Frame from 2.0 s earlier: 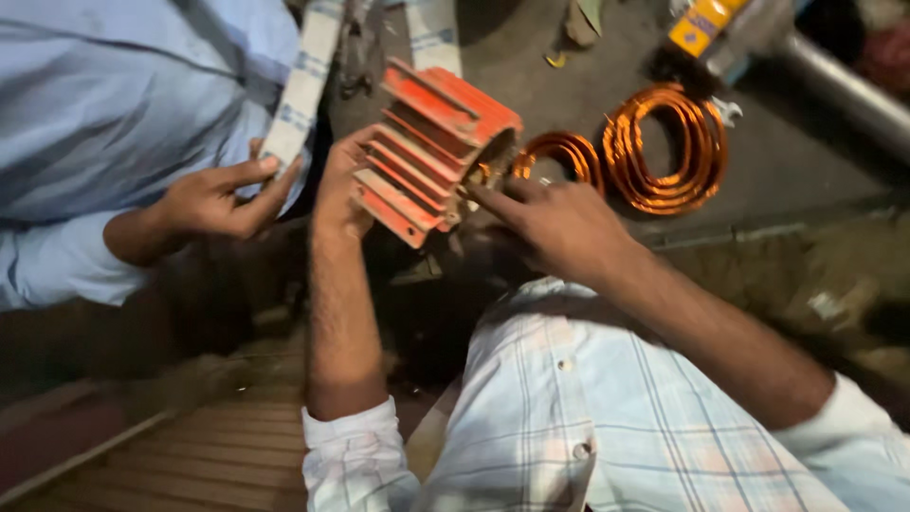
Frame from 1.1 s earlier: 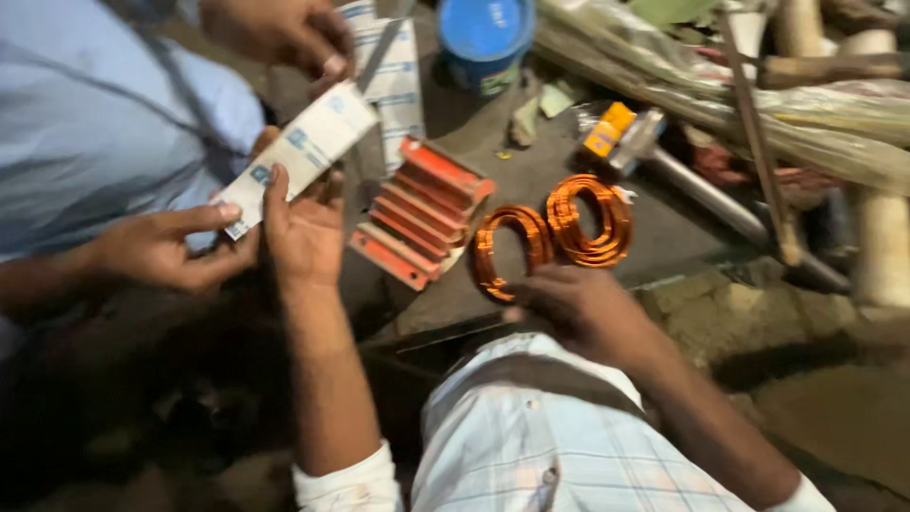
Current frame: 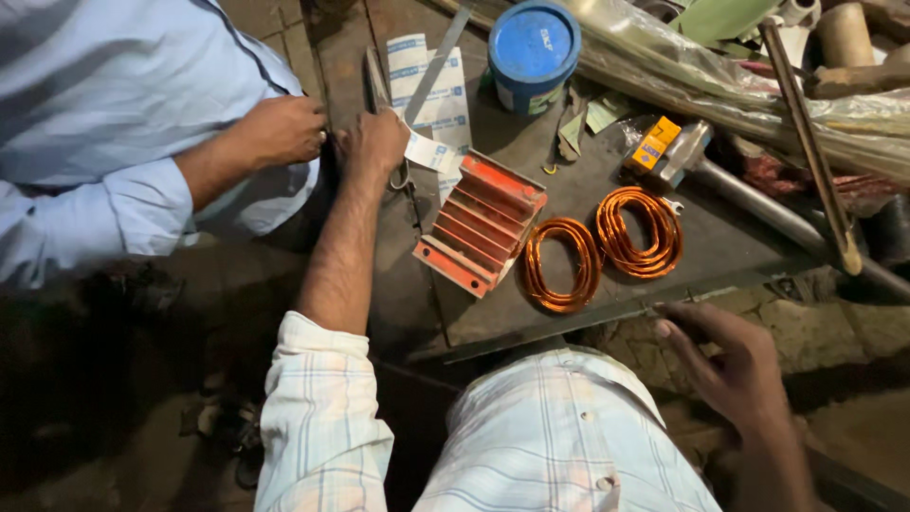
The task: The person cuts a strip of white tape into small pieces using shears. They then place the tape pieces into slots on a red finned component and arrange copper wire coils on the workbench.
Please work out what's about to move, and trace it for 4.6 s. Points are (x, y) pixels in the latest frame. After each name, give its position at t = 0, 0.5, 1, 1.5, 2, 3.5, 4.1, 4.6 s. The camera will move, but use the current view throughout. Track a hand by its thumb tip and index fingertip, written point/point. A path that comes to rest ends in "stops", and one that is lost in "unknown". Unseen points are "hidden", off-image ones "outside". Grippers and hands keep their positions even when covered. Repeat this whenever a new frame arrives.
white tape strip with blue print: (419, 146) (406, 129) (406, 257) (353, 345) (437, 335) (335, 323) (336, 324) (345, 326)
large metal shears: (387, 125) (385, 134) (374, 221) (364, 373) (443, 309) (493, 356) (494, 349) (503, 354)
left hand: (398, 123)/(393, 124) (394, 122)/(388, 120) (422, 246)/(430, 234) (361, 339)/(379, 303) (438, 333)/(447, 303) (385, 301)/(382, 285) (385, 301)/(378, 285) (392, 301)/(386, 287)
right hand: (660, 329)/(663, 306) (641, 325)/(642, 299) (487, 317)/(486, 242) (482, 371)/(488, 328) (505, 411)/(496, 373) (492, 426)/(510, 408) (488, 417)/(515, 408) (498, 415)/(519, 409)

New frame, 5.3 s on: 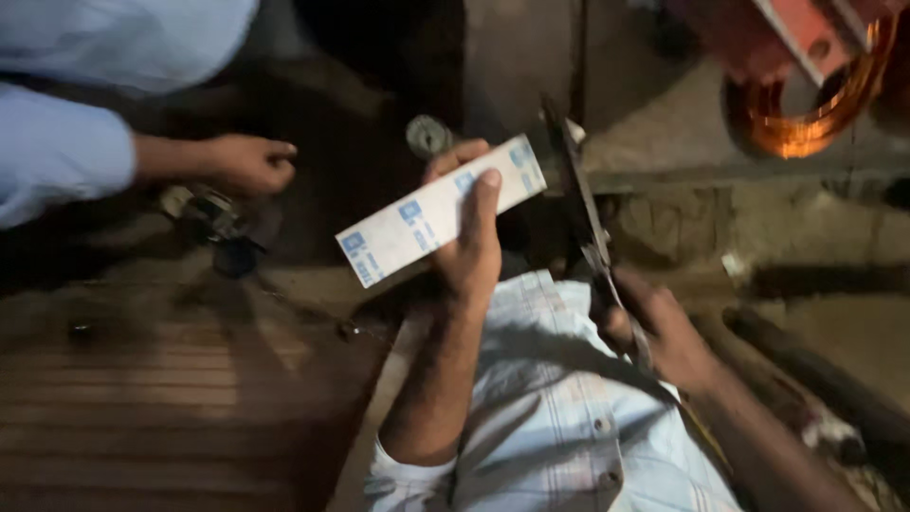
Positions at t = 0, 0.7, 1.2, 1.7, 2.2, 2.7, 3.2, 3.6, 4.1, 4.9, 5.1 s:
white tape strip with blue print: (441, 210) (447, 192) (451, 204) (454, 201) (441, 207) (447, 208) (450, 208) (453, 204) (455, 197) (425, 186) (432, 189)
large metal shears: (597, 242) (622, 232) (620, 237) (612, 237) (597, 256) (587, 247) (588, 245) (588, 244) (580, 242) (583, 250) (577, 257)
left hand: (489, 175)/(477, 151) (503, 165)/(484, 131) (506, 167)/(491, 133) (512, 169)/(495, 140) (497, 172)/(478, 132) (502, 171)/(478, 131) (506, 172)/(481, 131) (507, 168)/(485, 130) (507, 162)/(487, 131) (472, 157)/(456, 123) (486, 157)/(467, 127)
right hand: (606, 320)/(600, 307) (634, 306)/(613, 272) (632, 303)/(628, 261) (630, 298)/(626, 263) (611, 333)/(617, 268) (603, 333)/(601, 309) (601, 331)/(598, 303) (591, 318)/(604, 309) (573, 306)/(597, 301) (587, 310)/(589, 306) (591, 322)/(589, 314)

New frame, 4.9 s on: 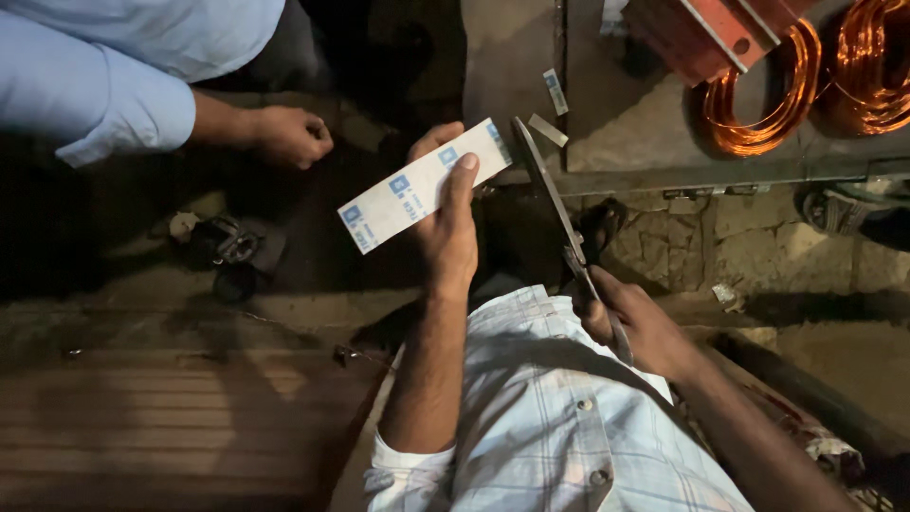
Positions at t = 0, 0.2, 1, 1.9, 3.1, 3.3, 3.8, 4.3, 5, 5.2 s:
white tape strip with blue print: (425, 186) (432, 189) (446, 193) (450, 183) (447, 182) (448, 183) (449, 183) (450, 184) (447, 177) (435, 173)
left hand: (469, 159)/(454, 129) (481, 158)/(464, 133) (494, 169)/(478, 139) (496, 163)/(485, 129) (488, 161)/(470, 132) (489, 164)/(472, 131) (492, 162)/(473, 131) (492, 160)/(473, 132) (488, 157)/(473, 128) (471, 157)/(454, 124)

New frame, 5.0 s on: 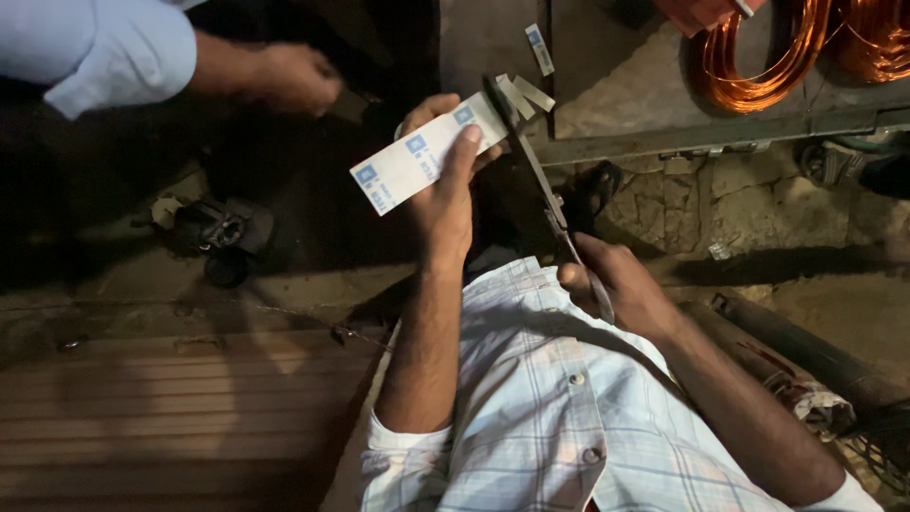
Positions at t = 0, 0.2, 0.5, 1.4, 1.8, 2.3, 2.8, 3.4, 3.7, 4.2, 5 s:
white tape strip with blue print: (429, 154) (417, 150) (427, 148) (435, 149) (433, 149) (436, 150) (424, 152) (425, 149) (425, 153) (420, 157) (389, 175)
large metal shears: (555, 210) (563, 212) (555, 220) (559, 215) (558, 213) (549, 203) (566, 216) (558, 218) (555, 218) (550, 219) (537, 228)
left hand: (472, 131)/(455, 100) (454, 131)/(435, 96) (468, 133)/(442, 92) (478, 135)/(459, 101) (477, 135)/(455, 95) (483, 133)/(461, 98) (461, 135)/(440, 96) (468, 128)/(449, 94) (468, 132)/(448, 97) (462, 132)/(439, 97) (417, 156)/(392, 124)
right hand: (561, 271)/(565, 275) (580, 278)/(572, 277) (568, 290)/(571, 244) (570, 286)/(576, 283) (564, 280)/(577, 278) (548, 260)/(560, 265) (578, 279)/(574, 279) (581, 295)/(574, 282) (571, 293)/(570, 282) (553, 279)/(569, 281) (566, 301)/(550, 286)

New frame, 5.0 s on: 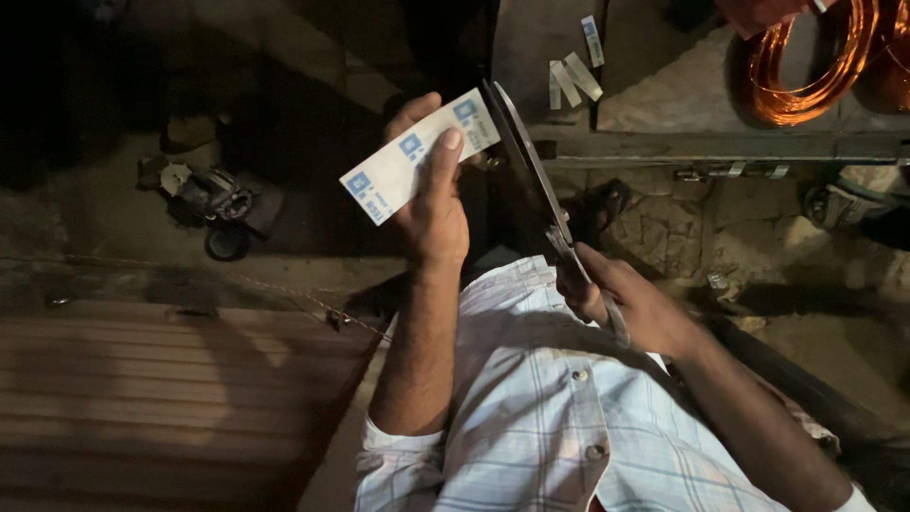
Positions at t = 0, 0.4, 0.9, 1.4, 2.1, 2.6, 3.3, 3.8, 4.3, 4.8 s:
white tape strip with blue print: (419, 156) (445, 151) (452, 145) (456, 146) (460, 141) (470, 132) (456, 127) (469, 131) stops
left hand: (451, 139)/(427, 106) (478, 139)/(456, 100) (485, 136)/(462, 97) (490, 135)/(466, 97) (497, 129)/(478, 95) (511, 119)/(496, 87) (488, 119)/(471, 82) (498, 128)/(479, 85) (498, 127)/(479, 88) (503, 119)/(484, 85)
right hand: (586, 298)/(564, 284) (588, 297)/(573, 280) (583, 297)/(579, 282) (582, 293)/(578, 283) (564, 285)/(582, 281) (569, 272)/(553, 266) (592, 298)/(577, 287) (592, 291)/(575, 279) (569, 284)/(575, 274) (560, 277)/(575, 269)

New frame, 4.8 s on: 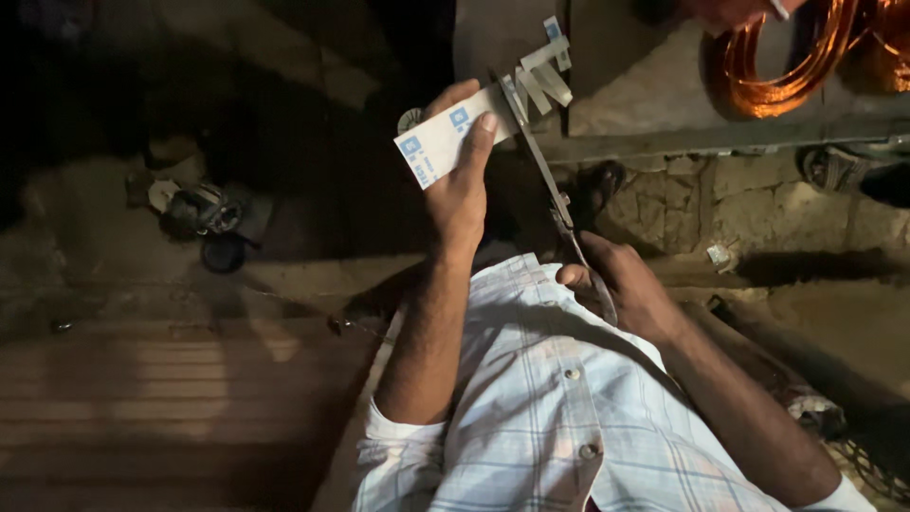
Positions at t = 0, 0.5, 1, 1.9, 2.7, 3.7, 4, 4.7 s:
white tape strip with blue print: (452, 137) (454, 123) (422, 130) (457, 130) (461, 129) stops
left hand: (488, 120)/(467, 87) (476, 122)/(466, 84) (439, 121)/(421, 93) (476, 128)/(457, 94) (484, 122)/(467, 92) stops
right hand: (555, 274)/(570, 266) (564, 262)/(561, 264) (570, 274)/(557, 272) (581, 284)/(562, 259) (560, 263)/(567, 256) (576, 283)/(569, 275) (578, 283)/(568, 276) (554, 273)/(571, 269)

